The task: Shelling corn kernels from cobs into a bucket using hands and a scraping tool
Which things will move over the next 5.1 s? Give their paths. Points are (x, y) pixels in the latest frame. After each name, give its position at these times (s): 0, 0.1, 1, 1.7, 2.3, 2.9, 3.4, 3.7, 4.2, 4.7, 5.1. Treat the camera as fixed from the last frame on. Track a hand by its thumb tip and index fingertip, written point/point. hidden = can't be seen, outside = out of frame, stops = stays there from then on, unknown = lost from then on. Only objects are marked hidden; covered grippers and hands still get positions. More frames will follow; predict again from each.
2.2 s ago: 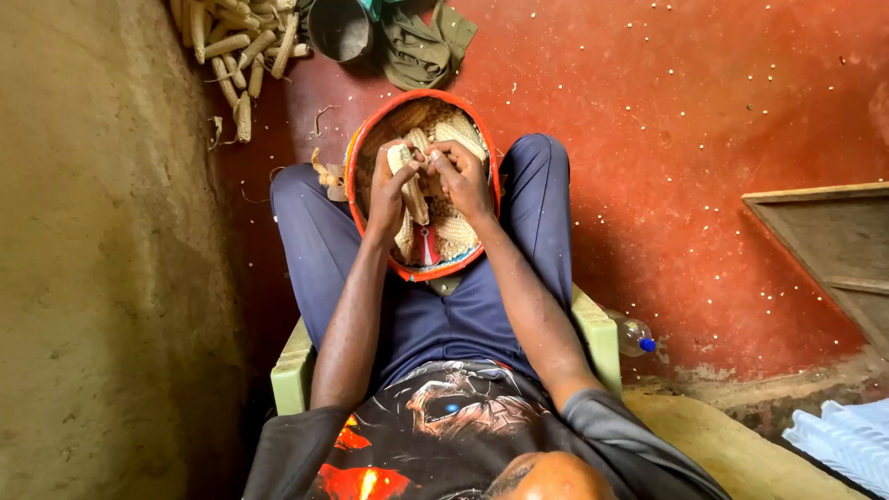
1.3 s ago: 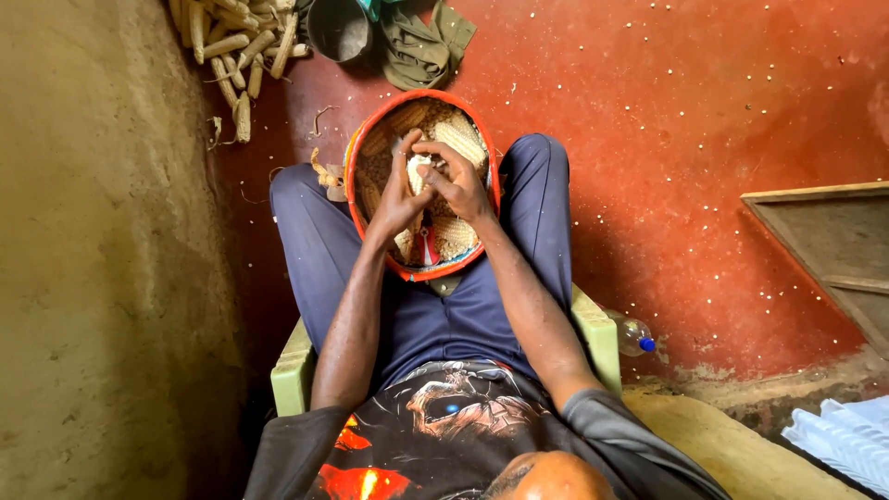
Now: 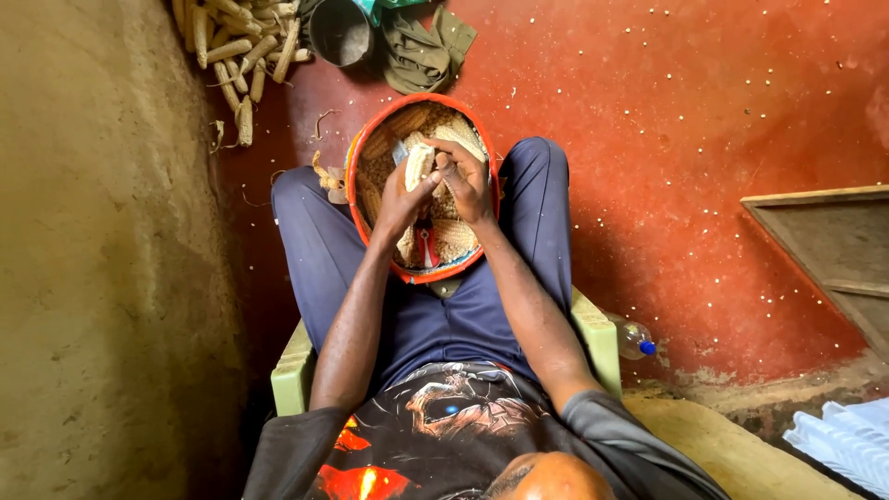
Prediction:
left hand: (440, 166)/(429, 167) (437, 167)/(433, 167) (433, 180)/(435, 157) (441, 173)/(434, 163) (433, 172)/(438, 161) (438, 180)/(434, 168) (440, 180)/(435, 156) (435, 175)/(430, 160) (436, 181)/(430, 157) (426, 180)/(428, 155) (429, 179)/(423, 150)
right hand: (440, 157)/(427, 142) (444, 151)/(430, 137) (449, 145)/(435, 134) (430, 156)/(425, 135) (442, 154)/(435, 130) (422, 164)/(418, 144) (442, 151)/(432, 141) (425, 159)/(418, 144) (441, 150)/(433, 138) stops

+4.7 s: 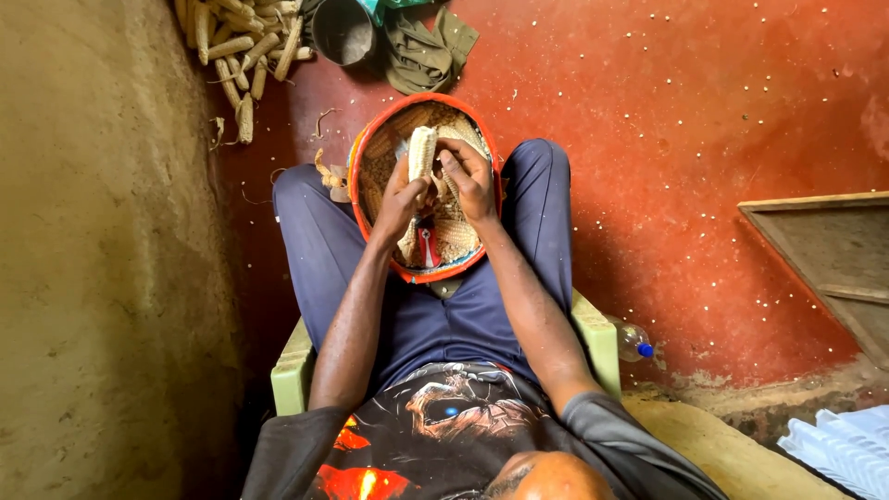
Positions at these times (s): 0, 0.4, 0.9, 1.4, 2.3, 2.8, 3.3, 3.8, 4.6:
white corn cob: (421, 162) (417, 164) (415, 159) (409, 159) (438, 170) (433, 150) (442, 149) (433, 153) (424, 159)
left hand: (428, 180)/(430, 155) (431, 179)/(425, 149) (428, 188)/(422, 146) (432, 174)/(419, 148) (456, 192)/(447, 169) (443, 182)/(445, 168) (446, 186)/(449, 163) (443, 172)/(438, 171) (419, 166)/(434, 151)
right hand: (444, 151)/(435, 140) (443, 149)/(432, 139) (442, 149)/(432, 140) (444, 148)/(435, 140) (436, 155)/(431, 138) (429, 131)/(423, 114) (451, 134)/(433, 123) (431, 143)/(426, 125) (440, 143)/(430, 134)

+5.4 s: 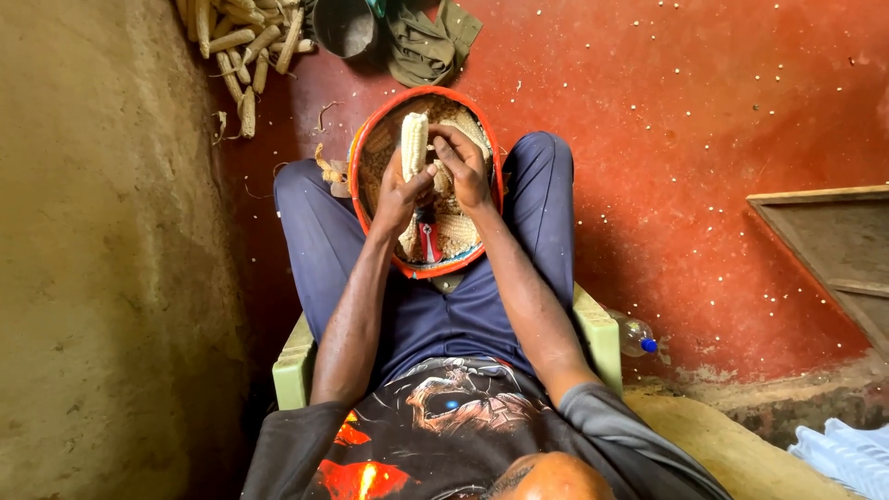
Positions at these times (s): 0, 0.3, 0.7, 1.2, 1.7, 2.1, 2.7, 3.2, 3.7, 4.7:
white corn cob: (414, 153) (423, 145) (442, 143) (436, 147) (439, 145) (453, 140) (448, 140) (444, 141) (443, 139) (438, 146)
left hand: (433, 163)/(425, 143) (426, 167)/(429, 138) (445, 176)/(452, 151) (448, 172)/(438, 156) (440, 174)/(435, 161) (445, 181)/(451, 158) (436, 173)/(446, 159) (441, 175)/(445, 162) (438, 165)/(443, 160) (439, 166)/(442, 160)
right hand: (436, 136)/(426, 124) (435, 133)/(425, 118) (441, 132)/(443, 112) (431, 149)/(439, 118) (437, 147)/(448, 118) (462, 133)/(464, 111) (455, 133)/(456, 113) (452, 135)/(452, 113) (447, 139)/(450, 114) (442, 145)/(449, 109)

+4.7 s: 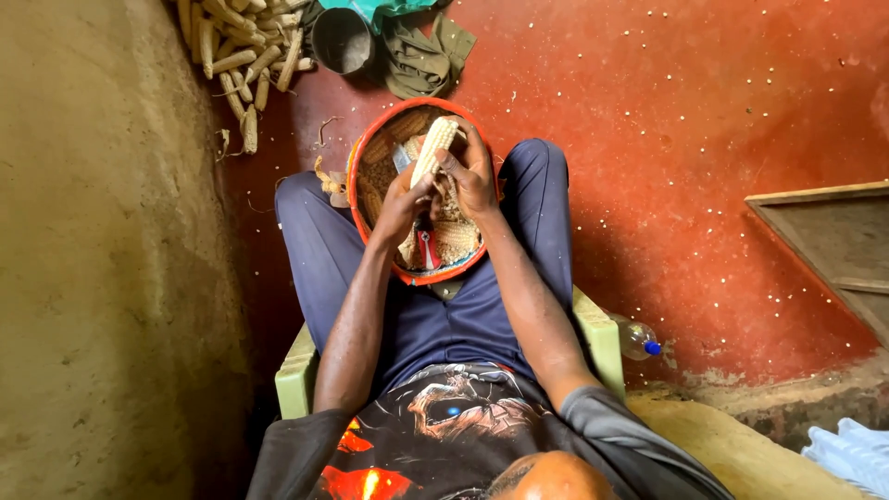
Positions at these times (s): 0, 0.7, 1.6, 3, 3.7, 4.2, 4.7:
white corn cob: (433, 154) (423, 164) (420, 180) (406, 180) (405, 189) (407, 197) (409, 198)
left hand: (434, 173)/(438, 168) (443, 180)/(433, 168) (436, 175)/(432, 161) (411, 159)/(408, 147) (414, 164)/(409, 161) (423, 173)/(422, 177) (411, 166)/(414, 170)
right hand: (436, 153)/(443, 119) (426, 160)/(434, 129) (429, 151)/(418, 142) stops

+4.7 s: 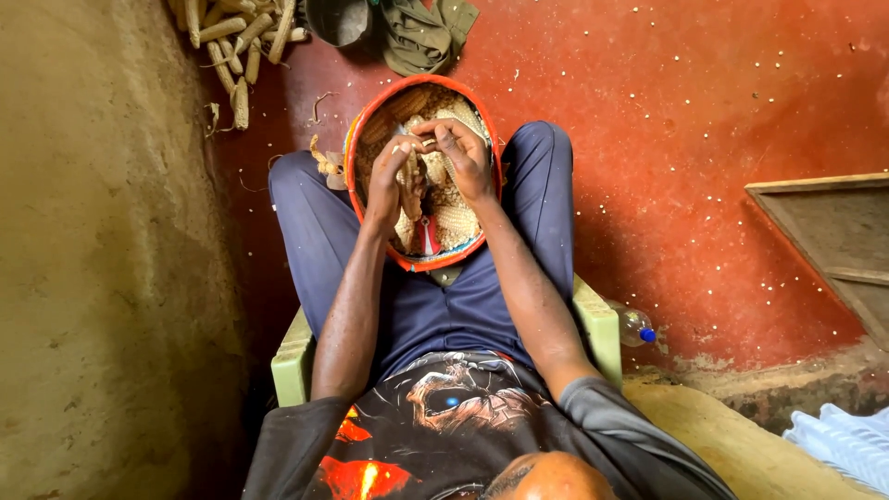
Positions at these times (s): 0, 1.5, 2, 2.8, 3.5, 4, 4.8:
white corn cob: (408, 181) (406, 176) (411, 178) (414, 162) (405, 156) (403, 157) (411, 155)
left hand: (411, 147)/(415, 151) (422, 152)/(415, 147) (411, 141)/(413, 131) (438, 163)/(427, 159) (431, 149)/(416, 138) (425, 149)/(413, 135) (421, 147)/(418, 138)
right hand: (439, 125)/(421, 126) (437, 124)/(419, 125) (417, 154)/(403, 142) (428, 138)/(414, 132) (438, 125)/(423, 121) stops

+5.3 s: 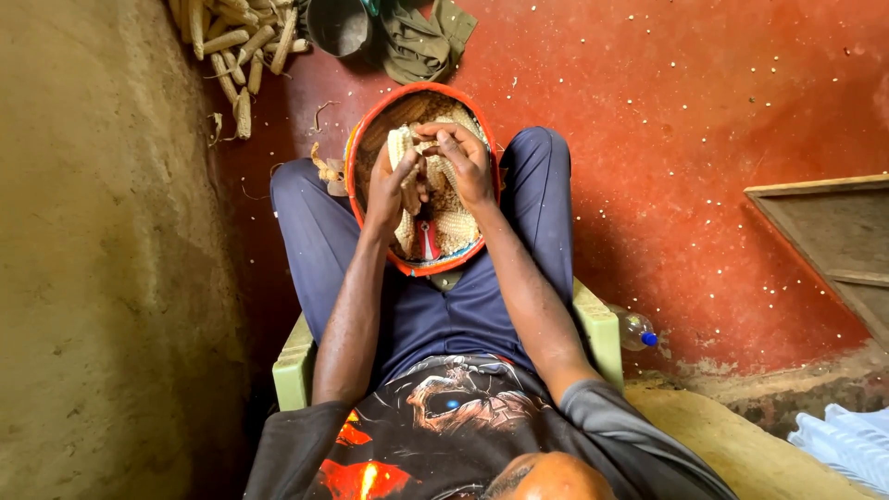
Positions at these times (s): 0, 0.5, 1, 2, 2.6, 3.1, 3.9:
white corn cob: (404, 167) (405, 168) (402, 178) (409, 174) (405, 180) (395, 180) (405, 187)
left hand: (414, 148)/(413, 141) (416, 150)/(414, 147) (421, 156)/(418, 162) (418, 157)/(418, 149) (416, 155)/(418, 159) (415, 164)/(411, 157) (425, 162)/(415, 168)
right hand: (440, 130)/(425, 128) (439, 130)/(425, 129) (439, 131)/(424, 130) (436, 132)/(422, 133) (436, 134)/(421, 134) (415, 173)/(408, 158) outside/(607, 495)

